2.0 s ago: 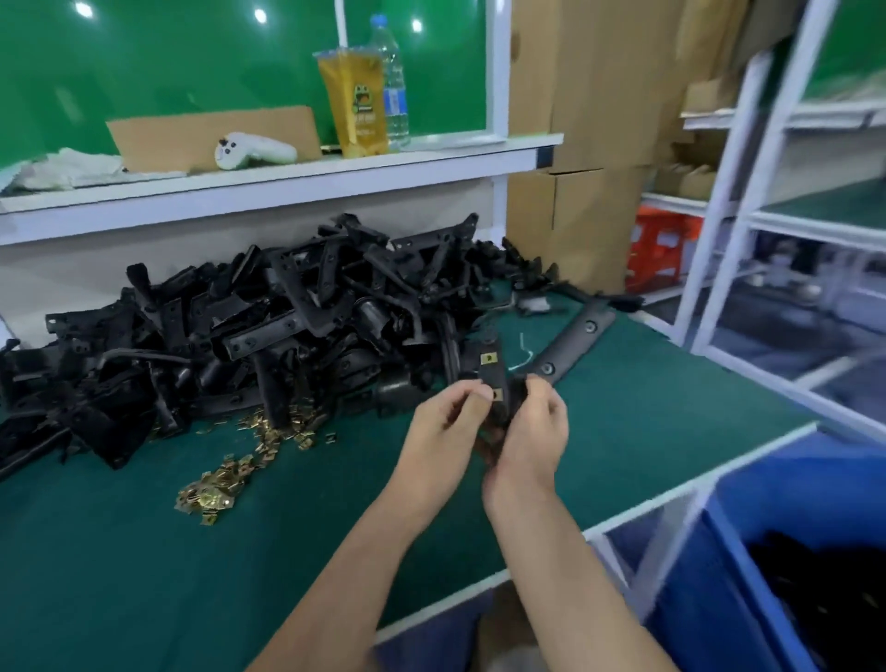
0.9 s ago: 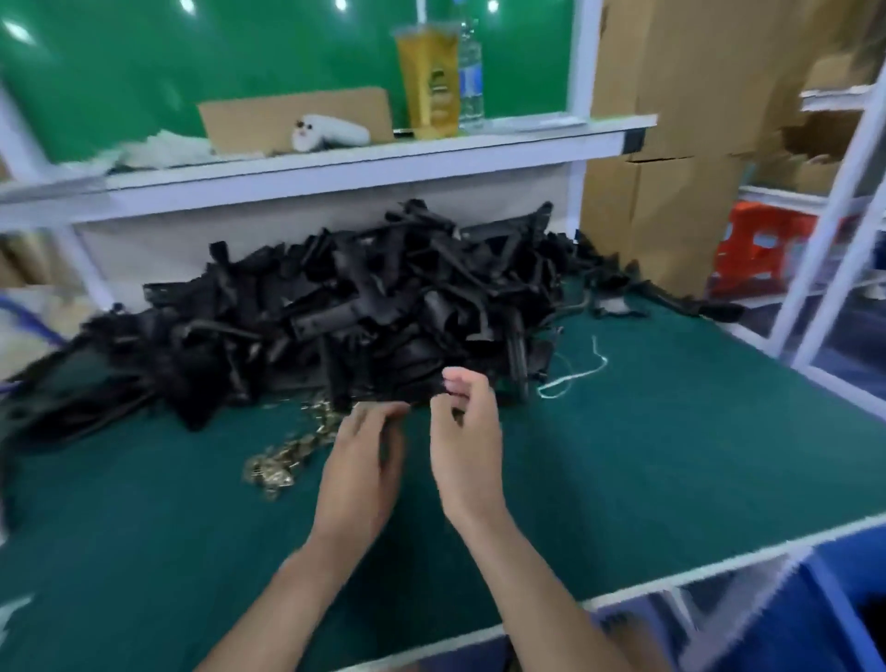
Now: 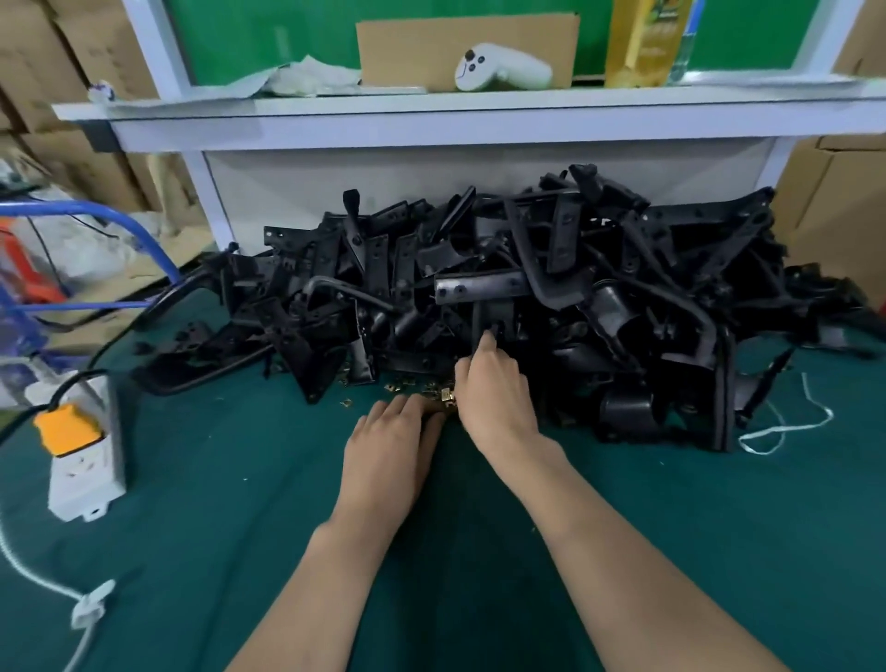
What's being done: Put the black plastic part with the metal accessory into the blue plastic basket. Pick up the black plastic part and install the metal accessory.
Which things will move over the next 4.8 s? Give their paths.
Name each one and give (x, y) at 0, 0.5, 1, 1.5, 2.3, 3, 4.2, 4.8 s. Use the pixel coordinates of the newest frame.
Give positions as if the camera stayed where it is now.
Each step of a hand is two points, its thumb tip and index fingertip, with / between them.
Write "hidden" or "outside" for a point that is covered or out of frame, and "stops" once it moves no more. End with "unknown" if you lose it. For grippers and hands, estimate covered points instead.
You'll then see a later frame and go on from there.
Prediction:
black plastic bracket: (487, 330) (494, 374) (556, 417) (554, 422) (531, 446) (517, 449) stops
small brass clip: hidden hidden (482, 411) (505, 416) (483, 410) (500, 419) (505, 421) (512, 418)
left hand: (440, 410)/(435, 406) (416, 405)/(420, 401) (474, 414)/(481, 413) (505, 424)/(505, 409) (476, 410)/(491, 399) (489, 418)/(504, 406) (499, 425)/(507, 406) (500, 418)/(517, 405)
right hand: (470, 351)/(487, 327) (503, 446)/(505, 392) (538, 454)/(553, 423) (533, 437)/(533, 447) (526, 480)/(526, 436) (519, 488)/(509, 440) (517, 489)/(511, 441) (515, 483)/(507, 434)

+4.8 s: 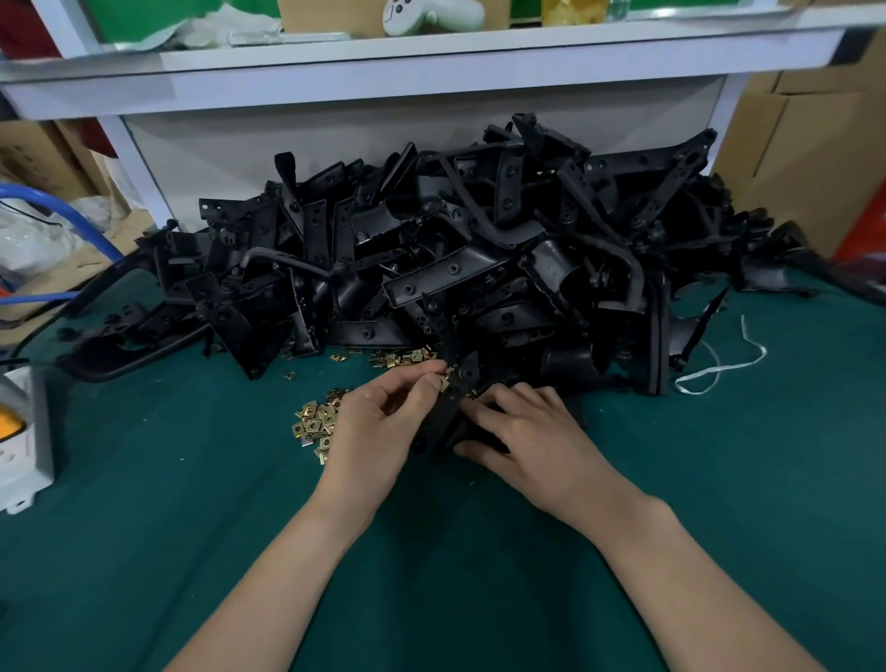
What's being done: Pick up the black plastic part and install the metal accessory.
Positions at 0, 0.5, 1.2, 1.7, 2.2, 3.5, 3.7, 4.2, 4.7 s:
black plastic bracket: (460, 407) (455, 400) (455, 403) (469, 399) (484, 396) stops
small brass clip: (444, 376) (440, 378) (446, 381) (463, 372) (479, 369) stops
small brass clip: hidden hidden hidden hidden hidden (375, 356) (389, 360) (398, 363) (440, 393)
left hand: (433, 376)/(449, 362) (462, 394)/(440, 351) (459, 394)/(439, 359) (385, 387)/(357, 370) (371, 397)/(369, 394) (364, 359)/(383, 341) (381, 369)/(390, 346) (389, 368)/(399, 352) (426, 385)/(441, 388)
right hand: (455, 440)/(449, 394) (454, 439)/(451, 399) (454, 439)/(451, 396) (463, 428)/(465, 381) (467, 422)/(478, 387) stops

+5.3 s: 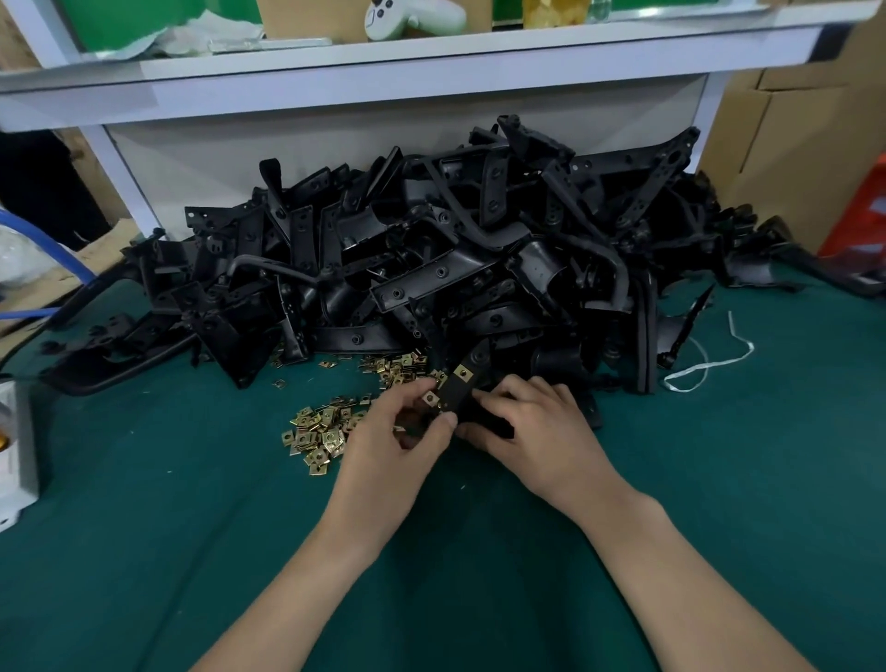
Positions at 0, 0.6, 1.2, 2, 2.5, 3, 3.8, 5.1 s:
small brass clip: (431, 398) (435, 401) (439, 404) (443, 410) (452, 423) (449, 420) (451, 414) (440, 395)
left hand: (448, 411)/(439, 381) (454, 416)/(430, 387) (457, 417)/(432, 405) (431, 400)/(447, 421) (433, 426)/(455, 426) (429, 426)/(456, 421) (431, 421)/(455, 411) (451, 415)/(438, 394)
right hand: (457, 425)/(465, 386) (460, 425)/(469, 386) (459, 423)/(466, 383) (459, 423)/(461, 407) (459, 424)/(460, 409) (457, 427)/(469, 423) (458, 419)/(462, 413) (463, 403)/(479, 398)

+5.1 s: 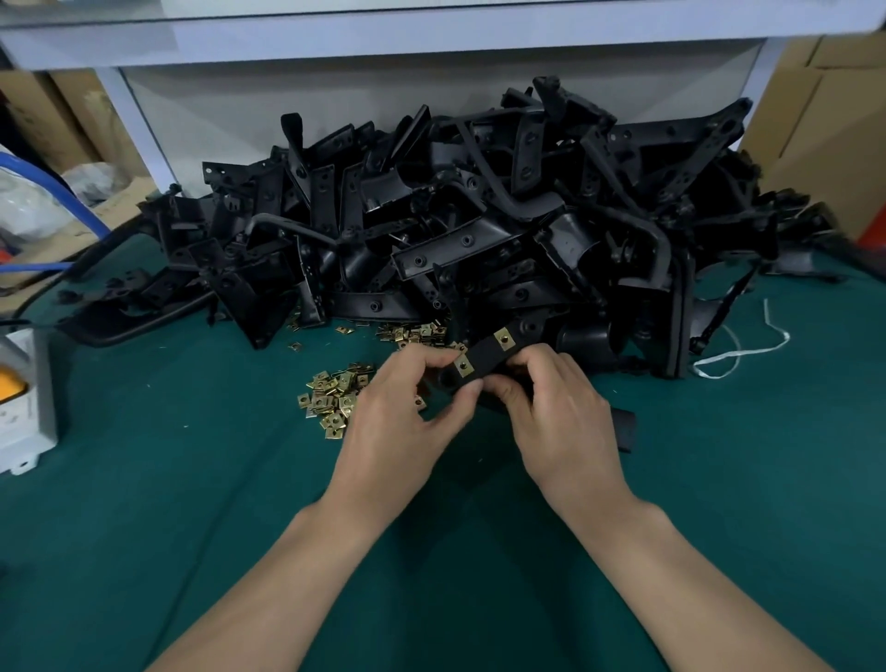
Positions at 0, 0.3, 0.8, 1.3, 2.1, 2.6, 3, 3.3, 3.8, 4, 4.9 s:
black plastic bracket: (491, 366) (469, 356) (435, 395) (430, 393) (431, 395) (435, 382) (422, 383) (423, 385) (389, 389) (407, 409) (411, 429)
small brass clip: (504, 338) (494, 319) (483, 341) hidden hidden (465, 325) (457, 339) (452, 350) (443, 367) (467, 402) (465, 439)
small brass clip: (464, 366) (447, 327) (436, 324) (434, 312) (435, 314) (412, 319) (397, 325) (396, 327) (411, 326) hidden hidden
left hand: (475, 386)/(462, 363) (451, 347)/(450, 320) (416, 336)/(437, 299) (416, 338)/(430, 298) (407, 343)/(430, 297) (416, 338)/(412, 295) (405, 337)/(402, 304) (395, 341)/(396, 302) (388, 320)/(411, 300) (421, 344)/(444, 324) (437, 375)/(455, 355)
right hand: (487, 375)/(501, 372) (495, 358)/(480, 348) (442, 328)/(430, 319) (414, 321)/(419, 316) (403, 321)/(415, 327) (428, 344)/(414, 295) (432, 352)/(411, 298) (430, 355)/(408, 303) (442, 302)/(410, 318) (435, 347)/(417, 369) (456, 383)/(434, 400)

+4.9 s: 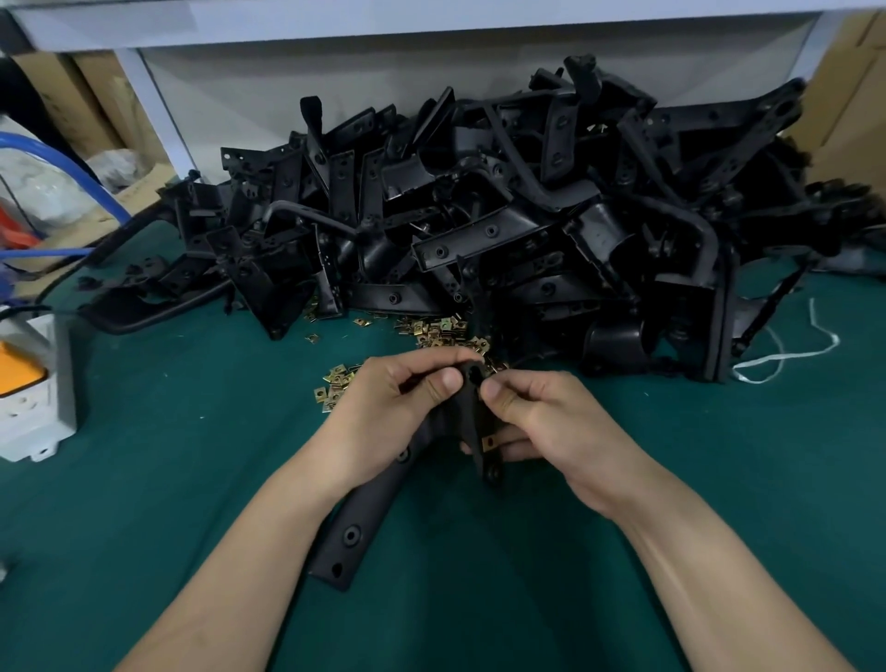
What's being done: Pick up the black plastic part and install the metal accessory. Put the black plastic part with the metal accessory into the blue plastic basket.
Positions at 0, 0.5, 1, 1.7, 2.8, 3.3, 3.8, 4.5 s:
black plastic bracket: (432, 430) (432, 431) (416, 408) (444, 409) hidden hidden hidden hidden
small brass clip: hidden (480, 395) (458, 360) hidden hidden hidden hidden hidden
left hand: (460, 373)/(480, 353) (460, 372)/(484, 354) (432, 339)/(457, 319) (465, 343)/(487, 322) unknown
right hand: (480, 382)/(456, 399) (486, 389)/(459, 411) (463, 386)/(454, 345) (481, 346)/(462, 355) unknown

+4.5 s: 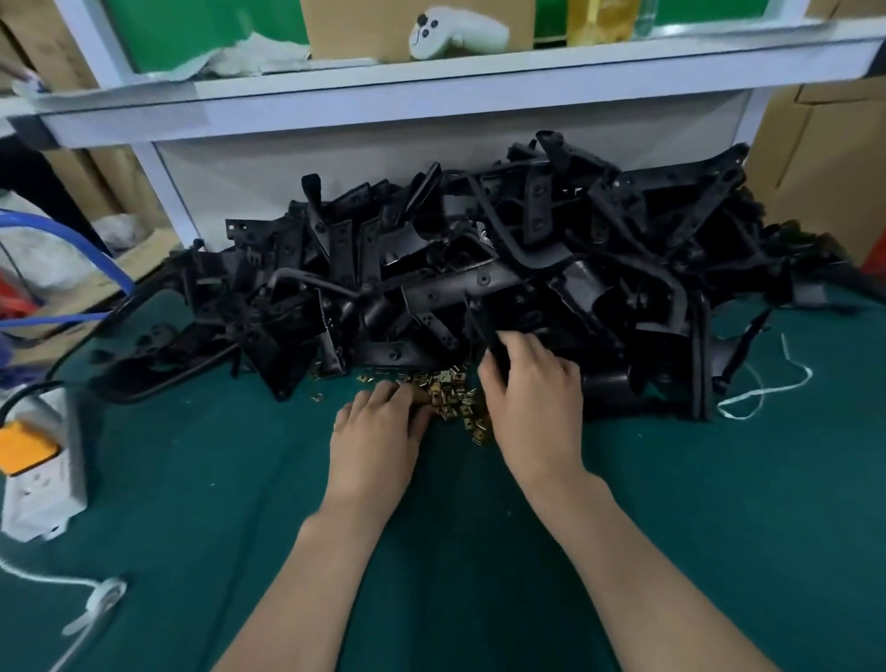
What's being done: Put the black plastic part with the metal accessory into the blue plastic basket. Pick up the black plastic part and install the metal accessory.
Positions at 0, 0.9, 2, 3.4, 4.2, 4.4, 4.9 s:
black plastic bracket: (496, 346) (559, 398) (561, 456) (532, 444) (537, 435) stops
small brass clip: hidden (429, 373) (483, 411) (475, 415) (488, 406) (486, 408) (509, 425)
left hand: (426, 403)/(419, 396) (424, 380)/(440, 359) (489, 417)/(490, 405) (468, 419)/(483, 406) (477, 410)/(497, 397) (471, 403)/(495, 405) (503, 430)/(511, 410)
right hand: (488, 353)/(494, 339) (547, 439)/(531, 353) (495, 414)/(484, 409) (529, 406)/(524, 393) (538, 407)/(538, 442) (537, 405)/(539, 443) (546, 405)/(548, 443)

